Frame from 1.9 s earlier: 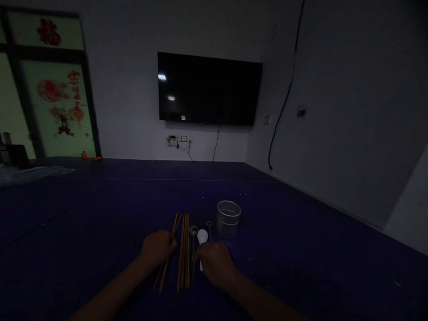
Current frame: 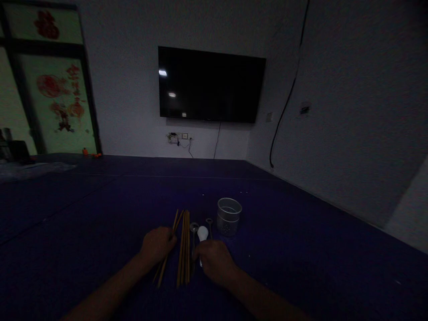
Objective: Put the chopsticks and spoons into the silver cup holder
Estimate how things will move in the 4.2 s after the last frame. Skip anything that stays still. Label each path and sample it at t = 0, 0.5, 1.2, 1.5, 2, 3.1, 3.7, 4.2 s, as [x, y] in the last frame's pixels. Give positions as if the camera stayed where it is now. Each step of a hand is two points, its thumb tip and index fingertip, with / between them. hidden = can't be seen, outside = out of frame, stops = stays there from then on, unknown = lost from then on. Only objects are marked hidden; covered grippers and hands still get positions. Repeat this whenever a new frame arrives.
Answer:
bunch of wooden chopsticks: [169, 246] [168, 246] [171, 237] [180, 242] [189, 252] [252, 194] [247, 199] [247, 197]
left hand: [174, 237]/[170, 244] [174, 237]/[171, 243] [177, 223]/[174, 235] [188, 226]/[186, 237] [197, 235]/[190, 250] [181, 228]/[179, 241] stops
right hand: [204, 257]/[192, 262] [203, 257]/[191, 262] [202, 249]/[186, 242] [189, 256]/[178, 245] [191, 272]/[185, 265] [250, 193]/[249, 196] [241, 200]/[246, 193] [249, 204]/[275, 191]

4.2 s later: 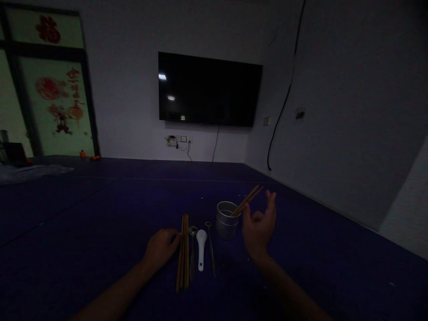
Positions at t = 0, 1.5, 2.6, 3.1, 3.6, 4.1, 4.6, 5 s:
left hand: [180, 234]/[178, 245] [183, 245]/[178, 252] [180, 243]/[175, 253] stops
right hand: [247, 207]/[273, 194] [191, 269]/[187, 270] stops

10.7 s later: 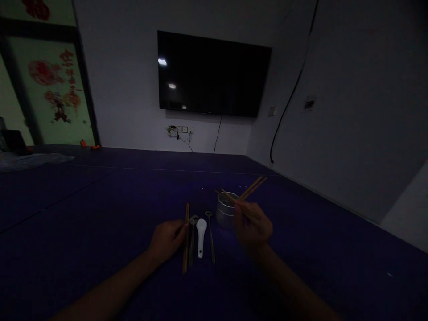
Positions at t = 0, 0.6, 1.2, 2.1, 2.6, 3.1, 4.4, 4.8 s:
bunch of wooden chopsticks: [242, 209] [258, 194] [250, 194] [251, 195] stops
bunch of wooden chopsticks: [186, 238] [186, 238] [186, 238] [186, 238] [185, 238] [179, 236] [179, 227] [189, 236]
left hand: [188, 226]/[184, 239] [187, 227]/[184, 239] [187, 229]/[185, 240] [187, 228]/[183, 240] [188, 233]/[181, 242] [185, 231]/[177, 240] [184, 218]/[182, 231] [194, 227]/[191, 237]
right hand: [235, 208]/[231, 205] [258, 190]/[254, 193] [243, 191]/[241, 200] [244, 194]/[266, 187] [216, 221]/[218, 213] [192, 246]/[190, 248] [191, 243]/[182, 230] [193, 252]/[184, 246]

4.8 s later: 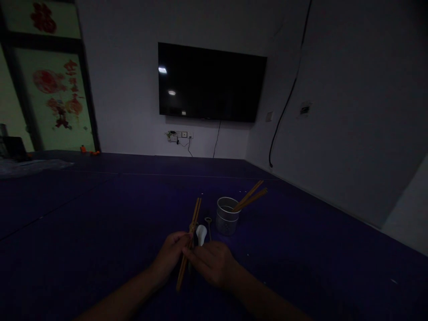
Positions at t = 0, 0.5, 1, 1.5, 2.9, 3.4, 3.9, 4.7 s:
bunch of wooden chopsticks: [189, 243] [195, 241] [213, 239] [255, 201] [249, 200] stops
left hand: [194, 233]/[191, 244] [198, 239]/[195, 248] [197, 240]/[194, 251] [192, 241]/[189, 253] [193, 244]/[188, 256] [194, 244]/[188, 257] [190, 247]/[186, 255] [186, 251]/[197, 255]
right hand: [193, 260]/[184, 253] [192, 257]/[187, 254] [214, 247]/[207, 241] [252, 199]/[252, 200] [240, 201]/[244, 198] [253, 198]/[279, 191] [191, 251]/[191, 252] [203, 240]/[201, 236]

